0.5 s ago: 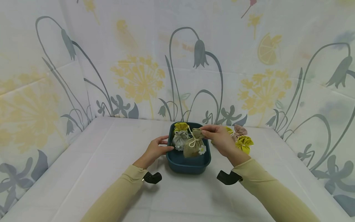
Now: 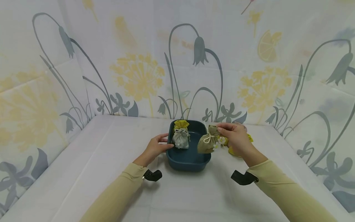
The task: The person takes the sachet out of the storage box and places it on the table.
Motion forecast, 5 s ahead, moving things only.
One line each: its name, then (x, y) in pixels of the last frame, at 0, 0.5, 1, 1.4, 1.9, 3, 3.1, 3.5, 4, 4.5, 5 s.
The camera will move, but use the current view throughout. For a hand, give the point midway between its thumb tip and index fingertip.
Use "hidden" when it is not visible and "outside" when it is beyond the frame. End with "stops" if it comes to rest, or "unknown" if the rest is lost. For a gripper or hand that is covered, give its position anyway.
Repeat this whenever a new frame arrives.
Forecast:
olive green drawstring sachet: (208, 141) (219, 142) (221, 141) (221, 142) stops
right hand: (219, 127) (229, 128) (232, 128) (231, 129) (228, 132) (224, 124) (222, 123) (213, 122) (200, 122) (189, 126) (184, 131)

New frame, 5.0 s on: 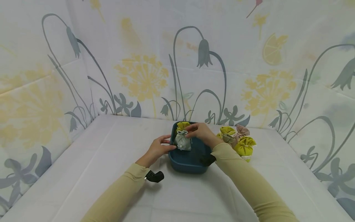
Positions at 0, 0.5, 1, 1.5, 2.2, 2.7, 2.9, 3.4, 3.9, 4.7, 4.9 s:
pale blue-white drawstring sachet: (184, 141) (184, 141) (184, 142) (187, 143) (196, 150) (211, 151) (219, 152) (232, 157) (245, 160) (245, 162) (247, 170)
right hand: (187, 132) (187, 131) (188, 130) (193, 131) (204, 136) (220, 137) (227, 139) (241, 143) (251, 148) (253, 147) (253, 144)

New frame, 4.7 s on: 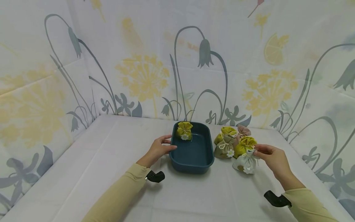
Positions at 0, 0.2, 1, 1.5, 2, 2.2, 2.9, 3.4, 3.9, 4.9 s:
pale blue-white drawstring sachet: (246, 162) (249, 172) stops
right hand: (254, 147) (254, 145) (237, 137) (226, 134) (216, 129) (212, 127) (201, 123) (195, 122) (191, 124) (190, 128)

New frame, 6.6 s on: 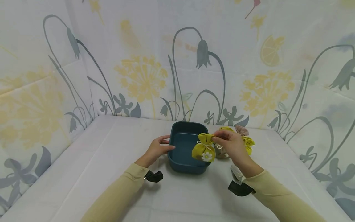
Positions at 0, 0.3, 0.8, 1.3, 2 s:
yellow drawstring sachet with white flower: (204, 149) (213, 151) (224, 153) (230, 158) (223, 161)
right hand: (214, 136) (224, 138) (236, 142) (237, 146) (231, 149)

